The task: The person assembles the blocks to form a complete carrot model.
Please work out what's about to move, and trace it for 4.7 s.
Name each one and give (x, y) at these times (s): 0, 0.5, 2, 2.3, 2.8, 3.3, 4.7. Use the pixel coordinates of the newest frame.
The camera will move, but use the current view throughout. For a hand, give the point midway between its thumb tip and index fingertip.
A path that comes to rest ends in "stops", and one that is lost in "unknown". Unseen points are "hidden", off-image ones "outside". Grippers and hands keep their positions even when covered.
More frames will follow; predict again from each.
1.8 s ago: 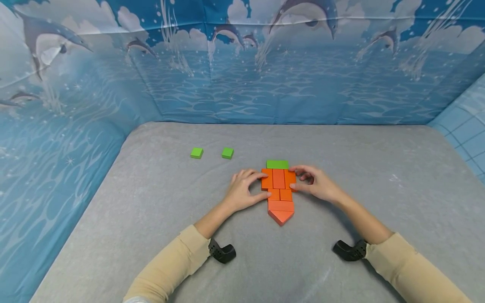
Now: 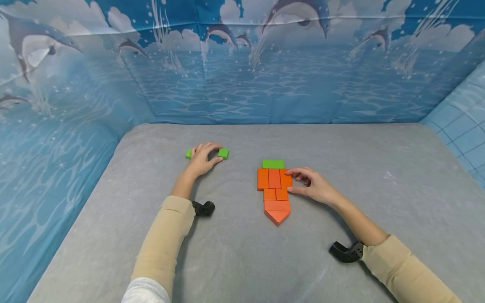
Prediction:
small green square block: (224, 153) (236, 150) (260, 156) stops
small green square block: (189, 153) (189, 153) (189, 153) (189, 153) (189, 153) (189, 153) (227, 145)
left hand: (230, 152) (242, 150) (266, 158) (266, 158) (247, 149) (208, 148) (233, 145)

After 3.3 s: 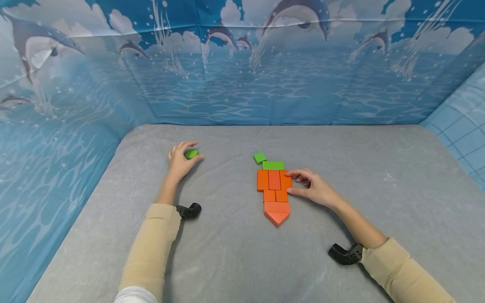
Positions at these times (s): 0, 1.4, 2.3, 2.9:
small green square block: (192, 155) (227, 146) (279, 153) (282, 156)
left hand: (208, 149) (233, 146) (285, 152) (288, 153)

